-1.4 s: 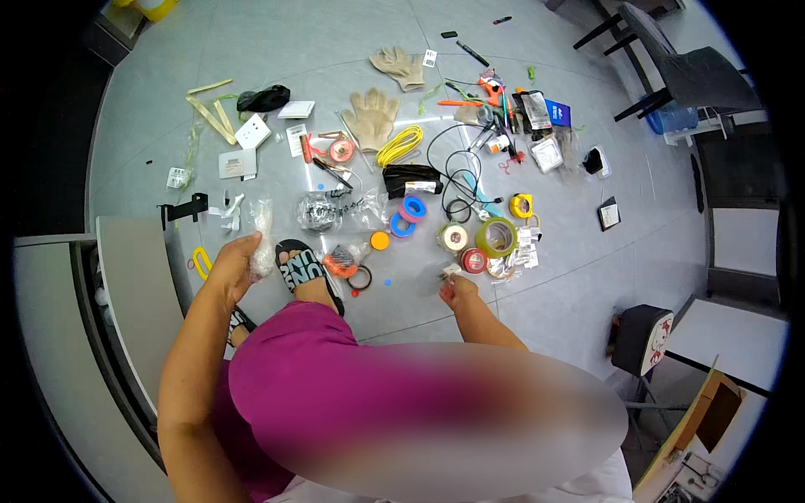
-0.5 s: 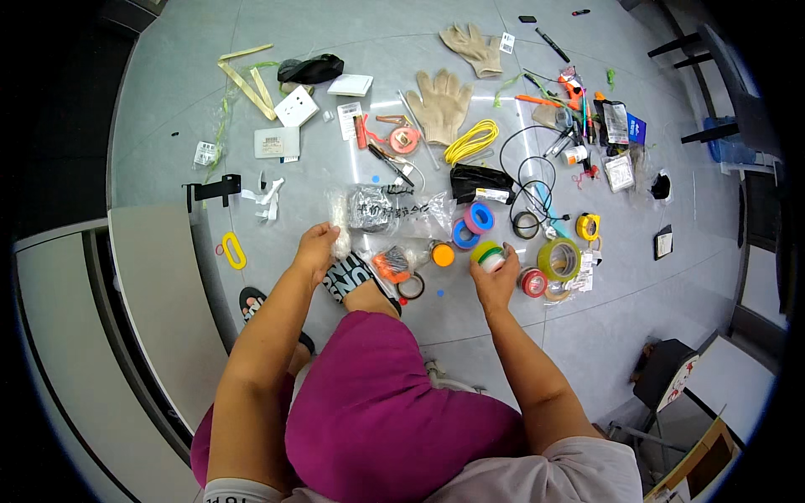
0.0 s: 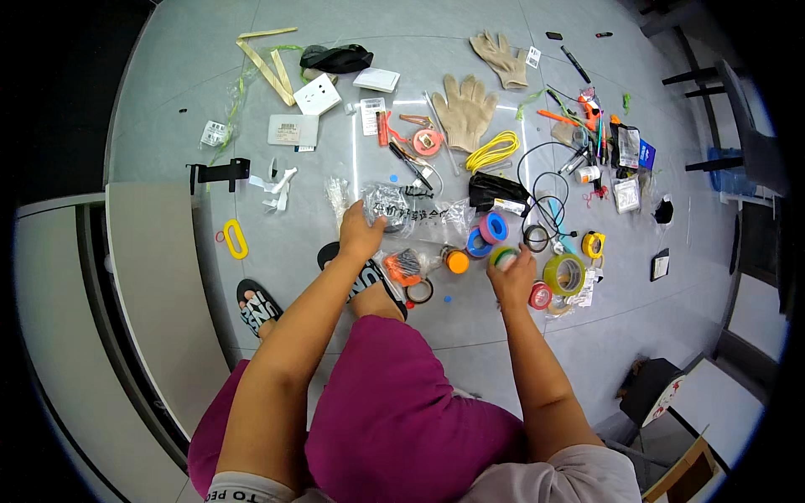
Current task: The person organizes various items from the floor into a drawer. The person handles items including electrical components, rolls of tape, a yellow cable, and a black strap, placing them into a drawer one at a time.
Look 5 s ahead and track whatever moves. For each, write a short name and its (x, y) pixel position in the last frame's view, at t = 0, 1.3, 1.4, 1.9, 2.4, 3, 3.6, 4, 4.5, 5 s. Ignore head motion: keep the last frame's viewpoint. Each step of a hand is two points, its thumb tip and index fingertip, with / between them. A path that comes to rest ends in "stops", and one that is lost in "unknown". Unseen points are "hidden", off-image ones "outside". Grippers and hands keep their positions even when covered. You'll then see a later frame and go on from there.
stack of white and green tape rolls: (504, 260) (439, 277) (432, 276) (426, 277) (427, 277) (360, 248) (111, 338) (154, 387) (187, 350) (160, 327)
large yellowish packing tape roll: (565, 274) (526, 279) (505, 272) (492, 272) (492, 272) (492, 267) (90, 327) (98, 363) (142, 348) (130, 369)
red tape roll: (540, 296) (499, 304) (479, 301) (466, 295) (466, 295) (466, 295) hidden hidden hidden hidden
brown tape roll in clear wrapper: (561, 303) (561, 303) (561, 303) (521, 292) (512, 300) (512, 300) hidden hidden hidden hidden
left hand: (384, 218)/(360, 202) (450, 273)/(443, 265) (445, 273)/(439, 265) (435, 271)/(434, 268) (437, 273)/(431, 263) (351, 259)/(354, 230) (89, 371)/(102, 332) (137, 399)/(148, 385) (167, 362)/(182, 354) (146, 342)/(157, 335)
right hand: (493, 265)/(523, 245) (504, 293)/(510, 276) (492, 291)/(501, 272) (496, 298)/(514, 282) (514, 272)/(543, 260) (508, 255)/(515, 246) (113, 254)/(123, 242) (112, 304)/(118, 295) (164, 301)/(165, 295) (156, 299)/(157, 292)

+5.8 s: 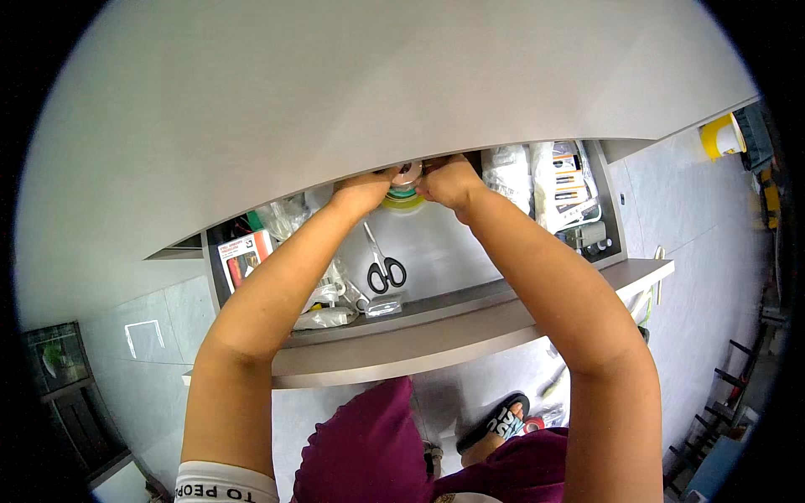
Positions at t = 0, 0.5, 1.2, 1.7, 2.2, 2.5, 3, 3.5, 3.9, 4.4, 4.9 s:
left hand: (399, 161)/(382, 146) (367, 160)/(370, 164) (367, 153)/(372, 158) (378, 160)/(377, 164) (368, 164)/(370, 166) (381, 163)/(371, 158) (406, 170)/(383, 169) (406, 177)/(385, 165) (371, 161)/(369, 151) (430, 218)/(425, 181) (515, 411)/(523, 382)
right hand: (416, 177)/(412, 162) (400, 197)/(419, 167) (396, 207)/(414, 160) (405, 202)/(418, 170) (405, 188)/(420, 152) (436, 175)/(450, 131) (445, 182)/(462, 141) (442, 179)/(461, 142) (397, 195)/(421, 166) (569, 267)/(568, 245) (530, 353)/(531, 346)

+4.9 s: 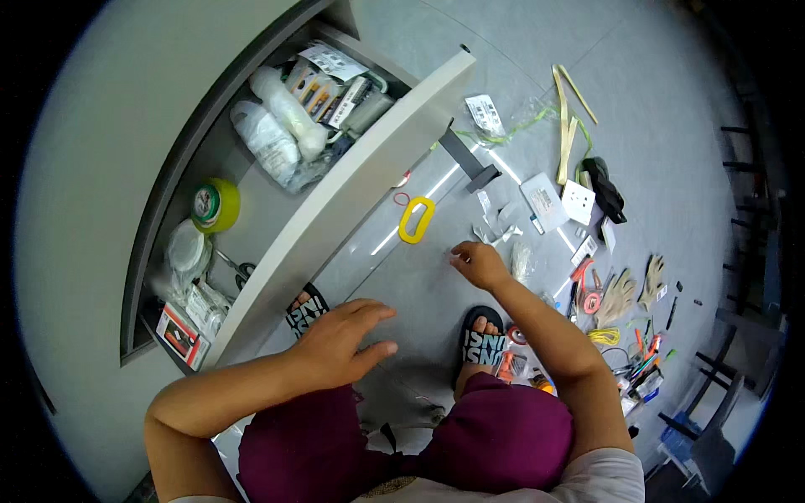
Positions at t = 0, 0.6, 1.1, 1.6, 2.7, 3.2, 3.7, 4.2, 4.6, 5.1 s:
red tape roll: (517, 334) (523, 334) (527, 334) (540, 348) (535, 364) (541, 368) (365, 451) (191, 282) (235, 224) (215, 174)
dark tape roll with red label: (401, 180) (390, 167) (513, 314) (520, 346) hidden hidden (365, 339) hidden hidden hidden
pink and blue tape rolls: hidden hidden (569, 378) (569, 378) (550, 367) (556, 372) (625, 356) (242, 198) (259, 175) hidden
left hand: (390, 348)/(390, 310) (404, 177)/(381, 170) (499, 298)/(502, 289) (521, 330)/(523, 318) (522, 351)/(522, 336) (526, 352)/(525, 332) (373, 375)/(383, 315) (216, 260)/(220, 255) (257, 210)/(263, 211) (235, 162)/(242, 177)
right hand: (456, 261)/(458, 252) (503, 283)/(503, 277) (515, 342)/(527, 336) (510, 364)/(523, 356) (542, 372)/(564, 366) (545, 373)/(566, 369) (590, 388)/(637, 319) (248, 230)/(232, 170) (258, 176)/(240, 146) (317, 195)/(284, 156)

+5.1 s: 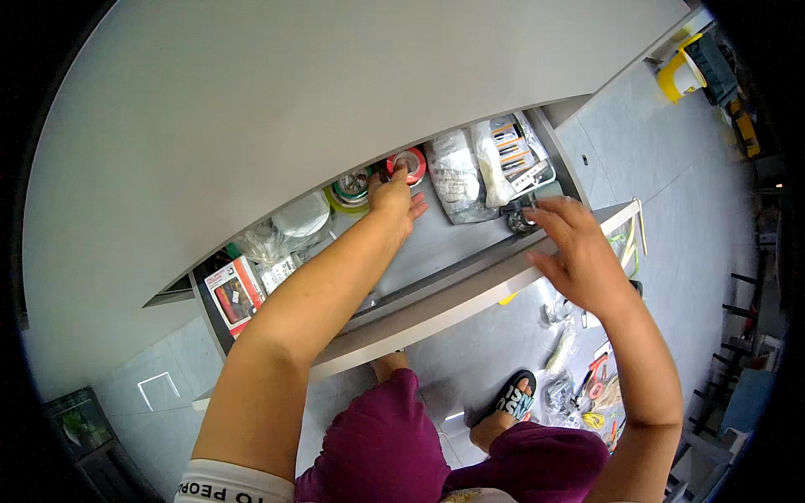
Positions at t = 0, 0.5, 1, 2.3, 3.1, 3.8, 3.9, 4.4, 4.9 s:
red tape roll: (406, 166) (403, 158) (391, 138) (409, 152) stops
brown tape roll in clear wrapper: (507, 481) (507, 481) (507, 481) (507, 481) (507, 481) (507, 481) (507, 481) (513, 474) (532, 493)
white foil packet: (524, 489) (524, 489) (524, 489) (524, 489) (524, 489) (528, 489) (527, 493) (498, 480) (524, 491)
left hand: (408, 162)/(392, 175) (406, 153)/(404, 166) (396, 135)/(395, 145) (576, 491)/(580, 473) outside/(557, 495) (534, 486)/(526, 479) (537, 489)/(529, 485) (500, 478)/(503, 470) (526, 490)/(533, 475)
right hand: (538, 256)/(535, 215) (556, 340)/(561, 306) (564, 372)/(571, 341) outside/(475, 500) outside (517, 493)/(526, 494) (513, 499)/(524, 499) (501, 475)/(502, 476) outside/(523, 498)

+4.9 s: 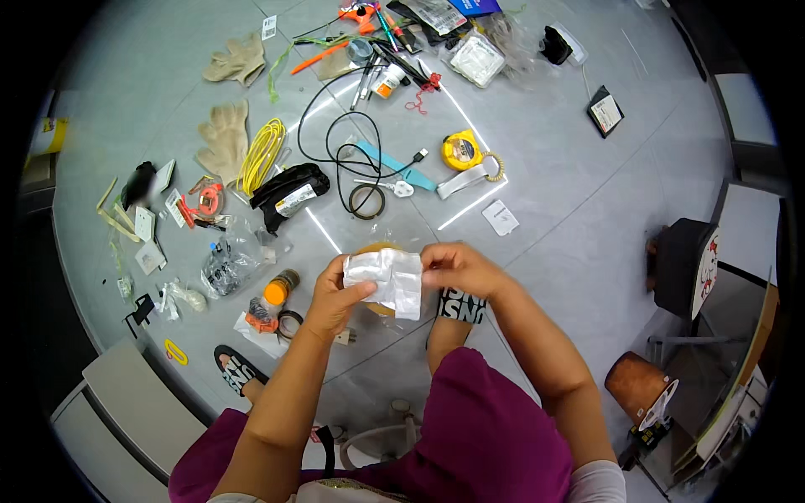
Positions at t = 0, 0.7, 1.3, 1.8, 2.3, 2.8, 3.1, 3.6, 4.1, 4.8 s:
brown tape roll in clear wrapper: (377, 277) (386, 301) (414, 315) (402, 324) (391, 325) (370, 341) (268, 432) outside (188, 502) (178, 415)
white foil packet: (385, 279) (382, 258) (396, 294) (384, 300) (377, 299) (356, 313) (247, 373) outside (168, 501) (163, 412)
yellow tape measure: (460, 150) (395, 278) (375, 312) (363, 317) (356, 315) (336, 333) (231, 399) outside outside (167, 419)
silver-gray folded strap: (465, 179) (465, 179) (470, 180) (465, 190) (459, 197) (391, 252) (258, 317) hidden outside (140, 433)
thin black tape roll: (366, 201) (366, 201) (366, 201) (366, 201) (366, 201) (373, 241) (231, 313) outside (143, 499) (150, 428)
thin beige tape ring: (492, 166) (492, 166) (492, 166) (488, 166) (457, 140) (457, 140) hidden hidden hidden hidden
left hand: (372, 287)/(363, 252) (360, 265)/(364, 249) (364, 304)/(370, 276) (354, 308)/(360, 282) (346, 307)/(353, 280) (326, 325)/(330, 293) (206, 396)/(209, 344) outside outside/(174, 502) (165, 425)/(181, 425)
right hand: (426, 273)/(420, 261) (400, 304)/(388, 259) (455, 207)/(449, 188) (450, 186)/(465, 177) (454, 210)/(461, 186) (389, 260)/(387, 245) (247, 364)/(256, 324) outside outside/(145, 502) (149, 434)/(144, 421)

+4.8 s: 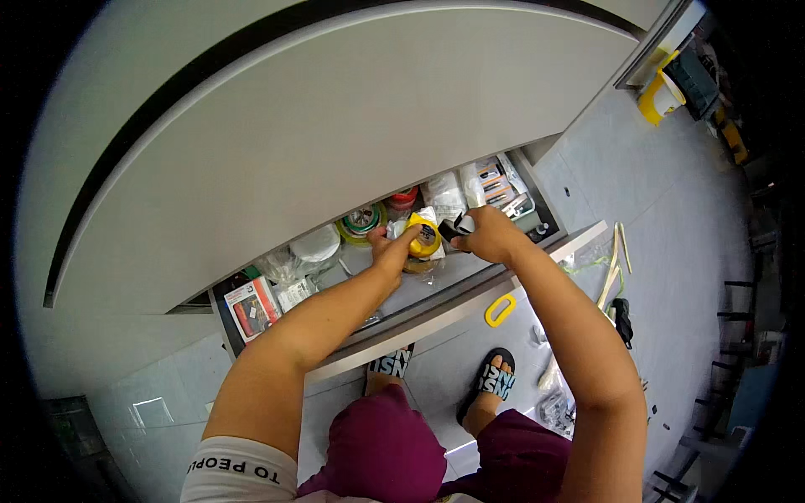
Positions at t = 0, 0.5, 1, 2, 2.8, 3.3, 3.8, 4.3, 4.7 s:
white foil packet: (429, 226) (406, 225) (413, 223) stops
silver-gray folded strap: (463, 225) (436, 219) (410, 255) (418, 271) (343, 304) (334, 324) (426, 260) (524, 251) (518, 250)
thin black tape roll: (448, 231) (426, 220) (393, 237) hidden (386, 263) stops
left hand: (415, 227)/(387, 228) (412, 219)/(395, 235) (390, 234)/(394, 240) (402, 266)/(401, 257) (331, 313)/(332, 303) (318, 334)/(320, 329) (411, 262)/(413, 252) (465, 278)/(466, 262) (515, 260)/(505, 247)
right hand: (454, 246)/(466, 232) (439, 235)/(442, 218) (426, 256)/(408, 243) (424, 278)/(415, 265) (414, 289)/(407, 276) (398, 316)/(392, 298) (439, 263)/(440, 255) (545, 239)/(541, 235) (534, 237)/(534, 240)

